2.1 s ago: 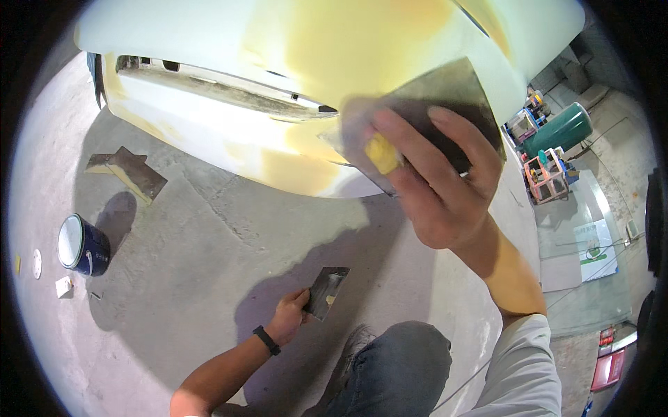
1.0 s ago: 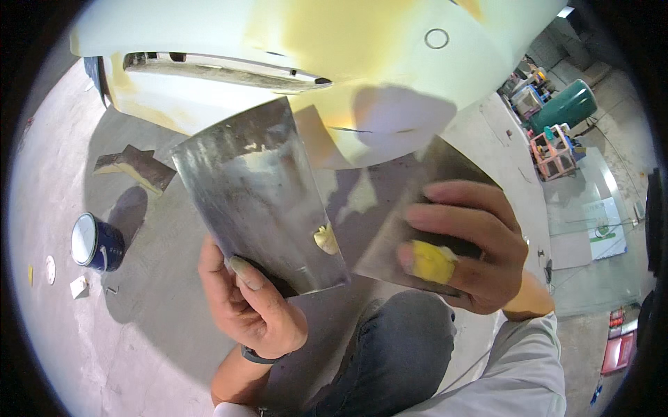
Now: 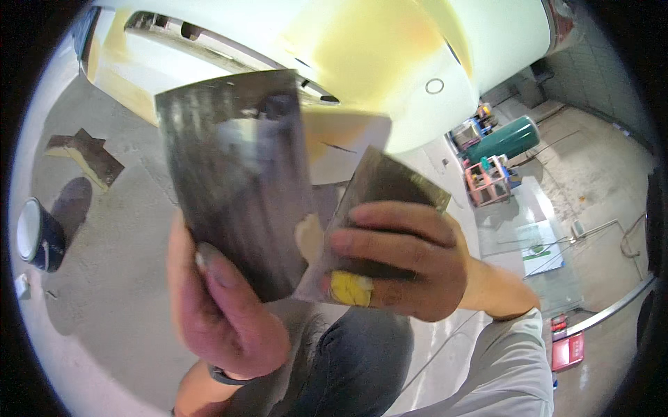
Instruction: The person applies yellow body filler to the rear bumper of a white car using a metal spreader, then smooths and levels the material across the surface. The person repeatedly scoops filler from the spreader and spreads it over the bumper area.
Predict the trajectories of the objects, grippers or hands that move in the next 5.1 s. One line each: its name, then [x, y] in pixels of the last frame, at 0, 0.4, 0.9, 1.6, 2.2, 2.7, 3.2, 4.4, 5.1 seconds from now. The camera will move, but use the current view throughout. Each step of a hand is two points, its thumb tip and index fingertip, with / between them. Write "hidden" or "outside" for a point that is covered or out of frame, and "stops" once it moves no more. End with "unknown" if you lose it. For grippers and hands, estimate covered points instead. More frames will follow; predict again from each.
gray filler-stained metal spreader: [371, 229] [457, 104] [447, 93] [455, 106] [438, 95] [441, 110] [436, 113] [439, 126] [416, 95]
dark shiny steel spreader blade: [238, 182] [137, 150] [133, 150] [148, 151] [148, 150] [153, 146] [157, 149] [179, 142] [186, 142]
left hand: [196, 257]/[173, 199] [135, 193]/[106, 171] [140, 192]/[110, 176] [113, 173]/[105, 160] [111, 179]/[104, 161] [148, 197]/[117, 177] [149, 197]/[122, 170] [166, 183]/[135, 157] [171, 186]/[138, 157]
right hand: [376, 288]/[351, 279] [439, 160]/[431, 144] [424, 141]/[420, 125] [432, 158]/[439, 146] [420, 143]/[428, 130] [418, 162]/[418, 148] [415, 158]/[415, 142] [414, 186]/[406, 162] [401, 149]/[395, 126]

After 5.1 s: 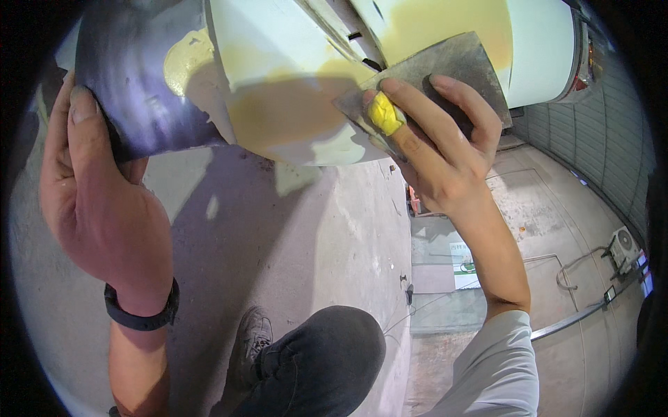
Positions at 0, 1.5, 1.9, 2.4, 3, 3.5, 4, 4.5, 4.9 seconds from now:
gray filler-stained metal spreader: [430, 96] [442, 142] [449, 78] [467, 134] [439, 76] [465, 121] [434, 112] [429, 117] [445, 142]
dark shiny steel spreader blade: [151, 75] [142, 86] [141, 76] [133, 82] [137, 82] [141, 82] [122, 103] [126, 97] [127, 98]
left hand: [117, 131]/[90, 83] [106, 139]/[93, 90] [111, 138]/[94, 90] [103, 142]/[86, 97] unknown
right hand: [396, 146]/[397, 120] [410, 185]/[417, 167] [408, 129]/[401, 104] [433, 168]/[432, 151] [407, 130]/[405, 111] [430, 163]/[430, 144] [406, 163]/[408, 150] [395, 159]/[400, 139] [407, 183]/[420, 154]

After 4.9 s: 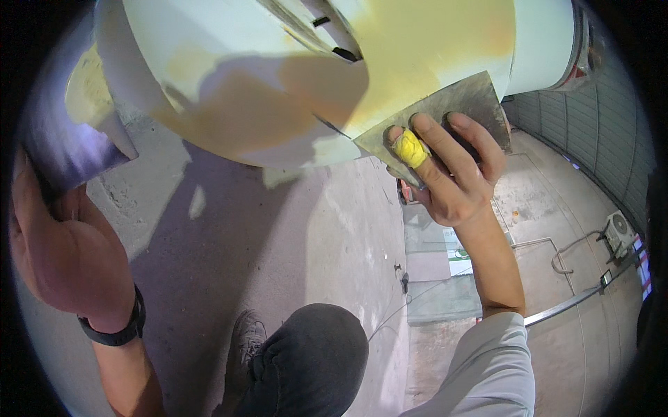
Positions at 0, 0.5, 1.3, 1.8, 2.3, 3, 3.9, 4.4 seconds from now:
gray filler-stained metal spreader: [440, 128] [385, 307] [336, 284] [422, 277] [434, 416] [348, 315] [298, 298] [324, 294]
dark shiny steel spreader blade: [75, 113] [217, 215] [211, 289] [355, 308] [347, 309] [304, 294] [244, 276] [226, 276]
right hand: [398, 177]/[412, 144] [348, 357]/[359, 356] [320, 336]/[324, 315] [413, 281]/[431, 242] outside/[446, 396] [344, 330]/[349, 328] [292, 314]/[290, 300] [312, 301]/[318, 286]

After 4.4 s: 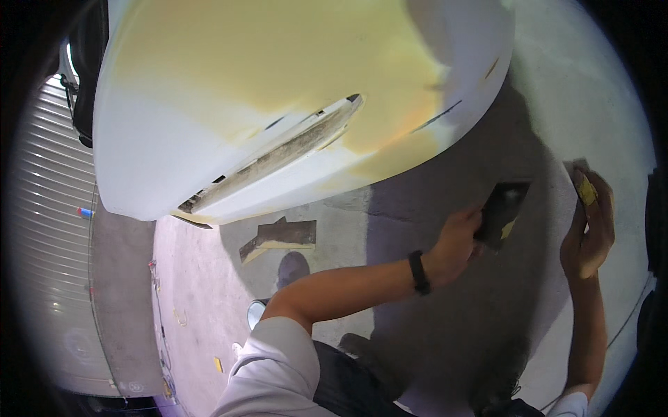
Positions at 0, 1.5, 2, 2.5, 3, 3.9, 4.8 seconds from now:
gray filler-stained metal spreader: [578, 188] [544, 193] [489, 266] [456, 135] [466, 141] [470, 123] [483, 140]
dark shiny steel spreader blade: [502, 213] [478, 210] [462, 211] [442, 255] [446, 257] [454, 261] [460, 256]
left hand: [478, 215]/[493, 216] [457, 207]/[459, 197] [449, 214]/[448, 209] [429, 238]/[432, 233] [430, 249]/[433, 247] [444, 233]/[439, 243] [446, 240]/[443, 245]
right hand: [572, 201]/[569, 183] [555, 218]/[548, 202] [501, 272]/[492, 263] [396, 194]/[415, 186] [398, 191]/[419, 186] [423, 172]/[434, 172] [433, 170]/[438, 166]

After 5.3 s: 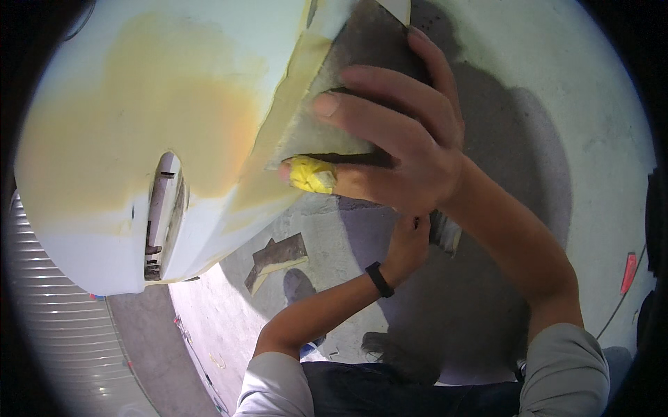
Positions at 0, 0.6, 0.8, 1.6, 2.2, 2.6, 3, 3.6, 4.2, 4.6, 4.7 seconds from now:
gray filler-stained metal spreader: [353, 94] [351, 102] [369, 108] [338, 89] [445, 143] [504, 177] [496, 213] [317, 83] [316, 122] [351, 54] [343, 49]
dark shiny steel spreader blade: [446, 231] [449, 236] [452, 242] [450, 235] [423, 166] [458, 167] [476, 143] [463, 241] [464, 245] [475, 239] [475, 238]
left hand: [426, 210]/[428, 225] [428, 226]/[433, 220] [432, 231]/[434, 222] [431, 215]/[433, 226] [426, 195]/[418, 182] [443, 190]/[447, 164] [457, 143]/[453, 132] [451, 236]/[449, 226] [452, 240]/[450, 228] [460, 252]/[463, 227] [457, 255]/[461, 229]
right hand: [316, 167]/[325, 167] [309, 183]/[322, 174] [320, 188]/[336, 183] [334, 143]/[338, 143] [464, 183]/[460, 165] [511, 205]/[508, 190] [516, 216]/[508, 205] [334, 124]/[334, 89] [328, 151]/[322, 124] [390, 101]/[371, 60] [387, 96]/[367, 59]

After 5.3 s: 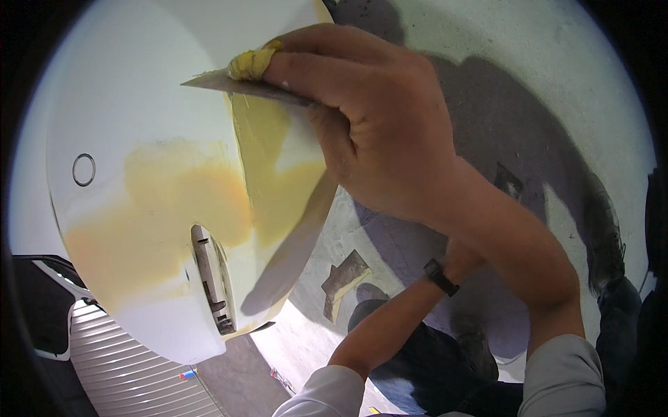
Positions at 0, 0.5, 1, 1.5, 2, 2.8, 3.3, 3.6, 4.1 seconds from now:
gray filler-stained metal spreader: [250, 88] [307, 166] [271, 114] [306, 196] [240, 71] [318, 192] [252, 91] [292, 160] [325, 218]
dark shiny steel spreader blade: [508, 182] [510, 201] [504, 194] [505, 210] [509, 181] [512, 205] [508, 187] [504, 207] [499, 201]
left hand: [502, 235]/[499, 203] [498, 209]/[489, 191] [499, 234]/[493, 201] [492, 211]/[487, 196] [501, 247]/[500, 216] [499, 210]/[492, 195] [502, 231]/[501, 202] [493, 212]/[487, 198] [484, 202]/[476, 191]
right hand: [305, 98]/[270, 76] [344, 163]/[311, 148] [304, 119]/[271, 102] [314, 223]/[302, 217] [289, 80]/[255, 58] [338, 203]/[315, 193] [288, 100]/[258, 82] [291, 188]/[286, 179] [342, 251]/[342, 234]

